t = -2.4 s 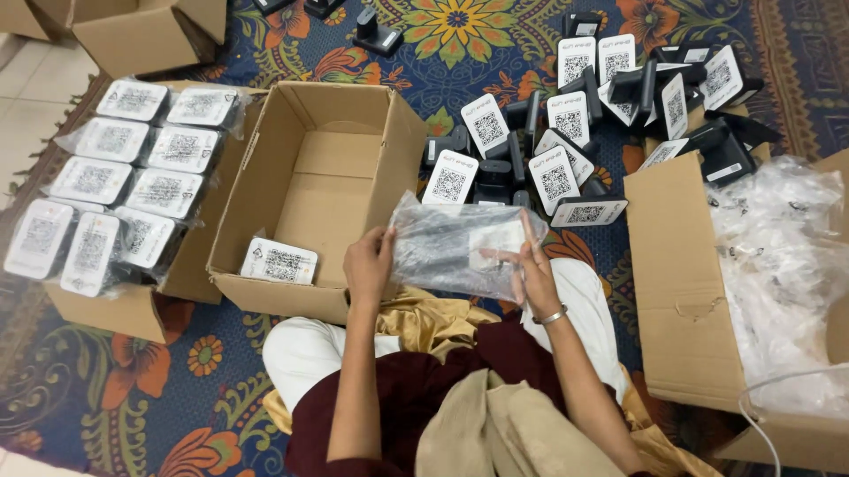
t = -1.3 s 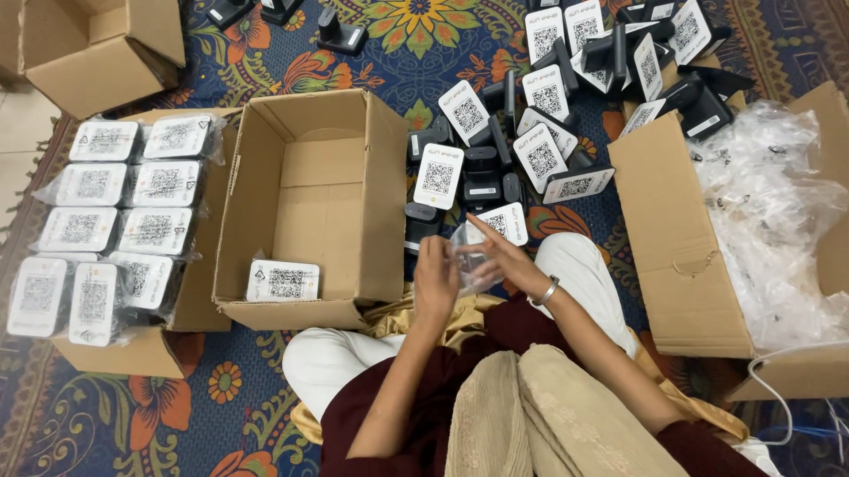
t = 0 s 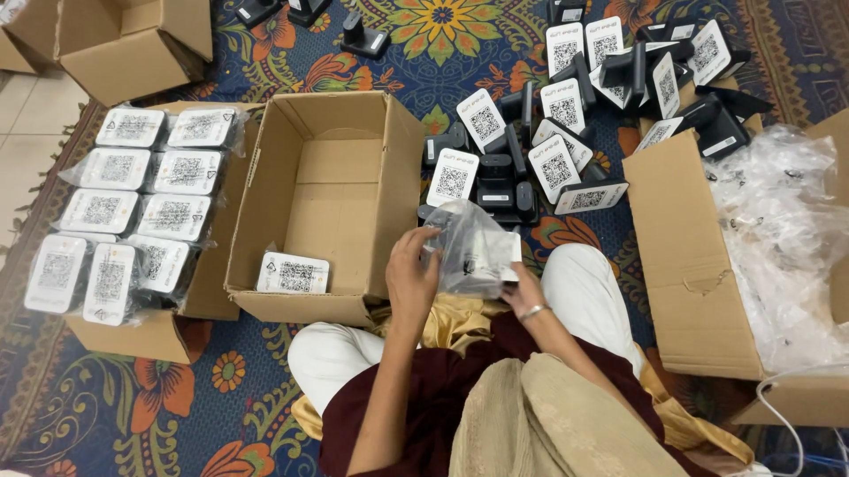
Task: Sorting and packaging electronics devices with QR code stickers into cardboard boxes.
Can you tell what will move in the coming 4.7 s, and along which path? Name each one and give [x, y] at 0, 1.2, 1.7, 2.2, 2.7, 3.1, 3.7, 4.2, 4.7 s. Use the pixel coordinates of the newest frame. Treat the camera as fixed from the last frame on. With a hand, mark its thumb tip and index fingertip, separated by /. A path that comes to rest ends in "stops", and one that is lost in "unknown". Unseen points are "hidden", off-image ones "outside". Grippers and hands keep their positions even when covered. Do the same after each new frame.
black device with white QR code panel: [494, 257] [503, 242] [494, 261] [494, 258] [480, 273] [474, 276] stops
clear plastic bag: [464, 246] [471, 275] [477, 260] [492, 260] [478, 261] [474, 255] [480, 252] [475, 265] [471, 272]
left hand: [435, 251]/[436, 230] [443, 250]/[455, 213] [504, 280]/[521, 233] [527, 292]/[548, 242] [474, 266]/[464, 235] [439, 237]/[469, 222] [414, 229]/[399, 199] [467, 238]/[460, 226] [450, 237]/[447, 222]
right hand: [510, 262]/[505, 261] [557, 219]/[530, 221] [526, 270]/[519, 264] [506, 258]/[518, 264] [474, 248]/[471, 248] [513, 262]/[495, 246] [534, 224]/[548, 187] [496, 251]/[492, 246] [473, 255]/[472, 256]

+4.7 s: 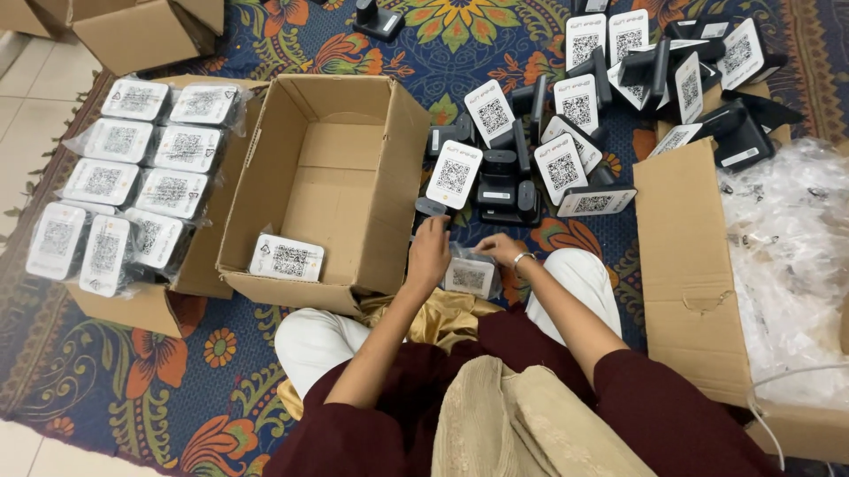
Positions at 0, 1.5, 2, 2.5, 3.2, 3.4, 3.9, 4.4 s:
black device with white QR code panel: [470, 277] [337, 230] [325, 189] [309, 208] [315, 218] [313, 216] [300, 228] [300, 228]
clear plastic bag: [470, 272] [335, 231] [322, 191] [307, 209] [315, 218] [313, 216] [300, 228] [300, 228]
left hand: [449, 236]/[447, 220] [342, 246]/[344, 248] [333, 207]/[325, 207] [327, 208]/[298, 193] [333, 211]/[336, 203] [332, 217]/[331, 197] [385, 182]/[358, 149] [616, 195]/[609, 156]
right hand: [474, 253]/[473, 254] [360, 278]/[360, 214] [362, 279]/[358, 221] [364, 275]/[358, 224] [362, 275]/[355, 233] [360, 277]/[352, 235] [384, 263]/[372, 234] [679, 191]/[680, 179]

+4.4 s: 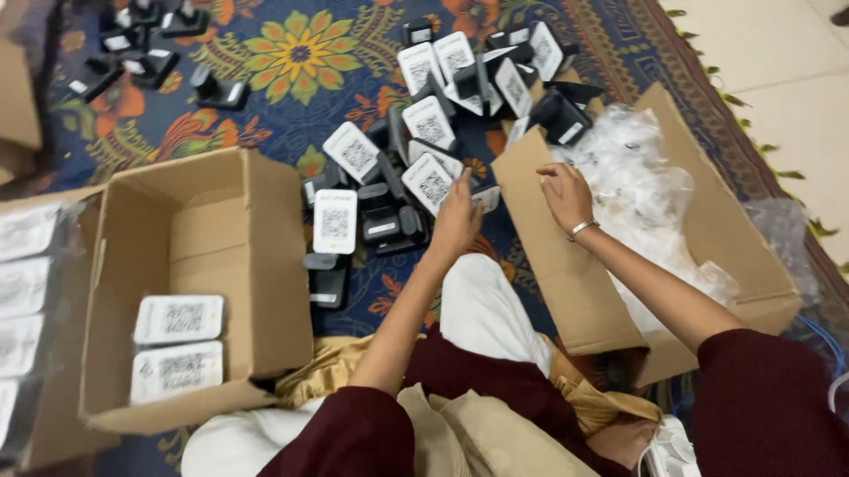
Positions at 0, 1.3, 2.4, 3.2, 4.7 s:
clear plastic bag: hidden [480, 203] [338, 298] [390, 302] [394, 301]
left hand: [483, 203]/[465, 169] [432, 242]/[420, 218] [260, 320]/[261, 313] [316, 320]/[317, 300] [319, 309]/[325, 315]
right hand: [536, 185]/[534, 174] [509, 215]/[511, 205] [446, 272]/[435, 278] [447, 284]/[435, 254] [469, 279]/[452, 283]

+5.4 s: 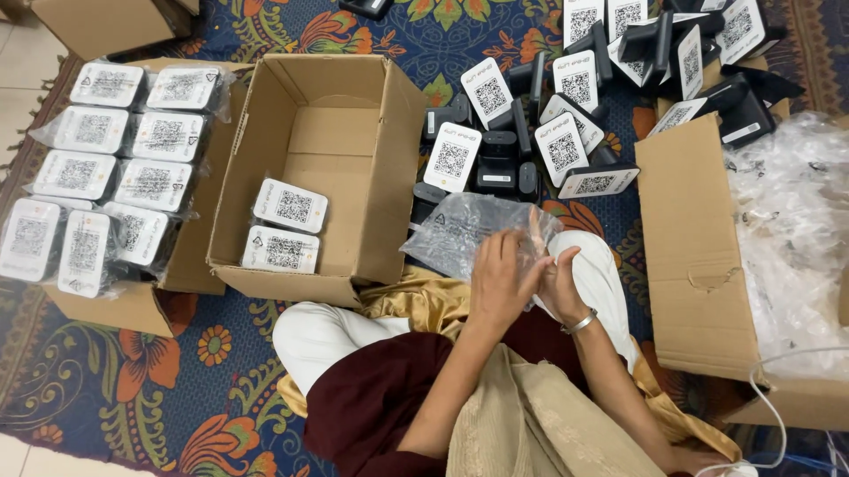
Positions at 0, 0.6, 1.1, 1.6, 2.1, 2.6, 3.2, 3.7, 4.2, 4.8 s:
black device with white QR code panel: [424, 205] [424, 205] [424, 205] [447, 226] [452, 242] [477, 241] [524, 233] [485, 241] [483, 249] [465, 242]
clear plastic bag: [475, 236] [409, 236] [402, 255] [422, 262] [411, 266] [436, 263] [472, 258] [464, 245] stops
left hand: [543, 259]/[521, 232] [365, 241]/[370, 230] [367, 253]/[367, 235] [398, 252]/[396, 233] [385, 261]/[380, 239] [404, 258]/[403, 229] [441, 249]/[449, 208] [448, 261]/[455, 211] [460, 219]/[432, 192] [525, 258]/[538, 235]
right hand: [582, 248]/[535, 214] [489, 220]/[482, 219] [415, 235]/[407, 221] [462, 261]/[457, 241] [458, 278]/[479, 230] [493, 243]/[502, 232] [571, 199]/[550, 209] [514, 237]/[511, 229] [518, 256]/[515, 233] [511, 257]/[511, 244]

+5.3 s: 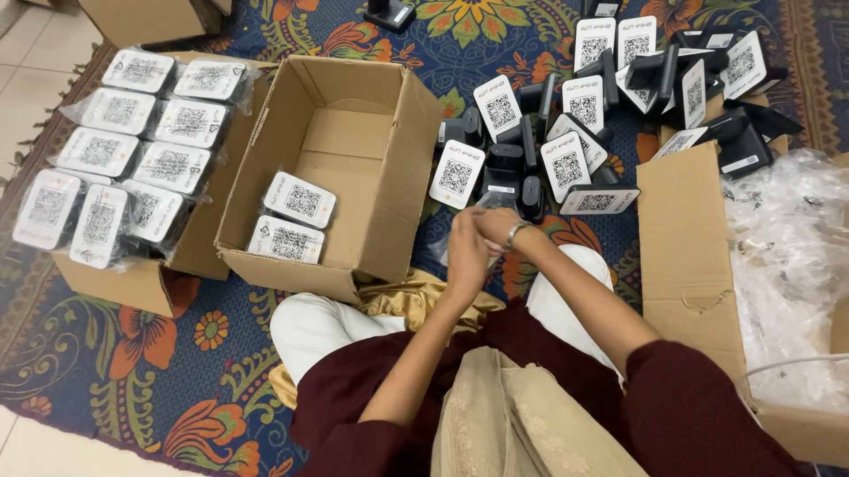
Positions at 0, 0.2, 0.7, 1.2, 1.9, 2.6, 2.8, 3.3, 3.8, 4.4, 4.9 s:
black device with white QR code panel: [472, 256] [468, 259] [470, 254] [470, 254] [470, 261] [481, 256] [494, 232] [408, 214] [327, 150] [328, 150] [335, 162]
clear plastic bag: [471, 245] [467, 249] [468, 235] [474, 228] [472, 245] [480, 254] [494, 234] [404, 215] [324, 151] [325, 151] [336, 162]
left hand: [475, 233]/[480, 210] [451, 237]/[456, 217] [441, 207]/[446, 206] [426, 211]/[403, 177] [466, 228]/[468, 225] [486, 246]/[470, 237] [479, 224]/[467, 233] [409, 242]/[390, 217] [352, 170]/[333, 166] [350, 173]/[322, 174] [343, 165]/[349, 146]
right hand: [481, 238]/[490, 243] [468, 229]/[467, 226] [505, 237]/[501, 226] [516, 214]/[533, 175] [482, 212]/[478, 209] [505, 237]/[511, 241] [504, 248]/[521, 248] [426, 226]/[429, 184] [382, 229]/[381, 207] stops

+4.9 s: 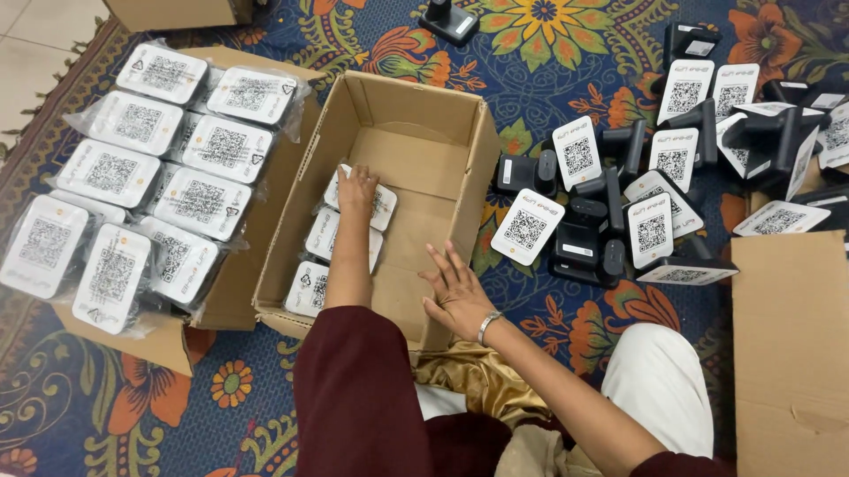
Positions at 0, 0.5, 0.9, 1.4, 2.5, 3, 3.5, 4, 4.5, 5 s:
black device with white QR code panel: [361, 199] [362, 207] [361, 231] stops
clear plastic bag: [361, 199] [362, 207] [361, 231] stops
clear plastic bag: hidden hidden hidden hidden [840, 308] [532, 355] [473, 315] [488, 331] [572, 373] [508, 360]
left hand: [366, 198]/[374, 177] [375, 204]/[381, 185] [413, 210]/[414, 181] [562, 277]/[584, 236] [699, 334]/[699, 302] [526, 357]/[512, 342] [452, 336]/[450, 329] [496, 329]/[475, 336] [548, 326]/[534, 326] [641, 388]/[635, 377]
right hand: [425, 302]/[423, 273] [430, 306]/[428, 279] [422, 304]/[422, 274] [576, 304]/[575, 277] [844, 327]/outside [545, 330]/[541, 318] [463, 332]/[482, 288] [447, 386]/[444, 367] [628, 418]/[627, 411] [535, 370]/[529, 351]

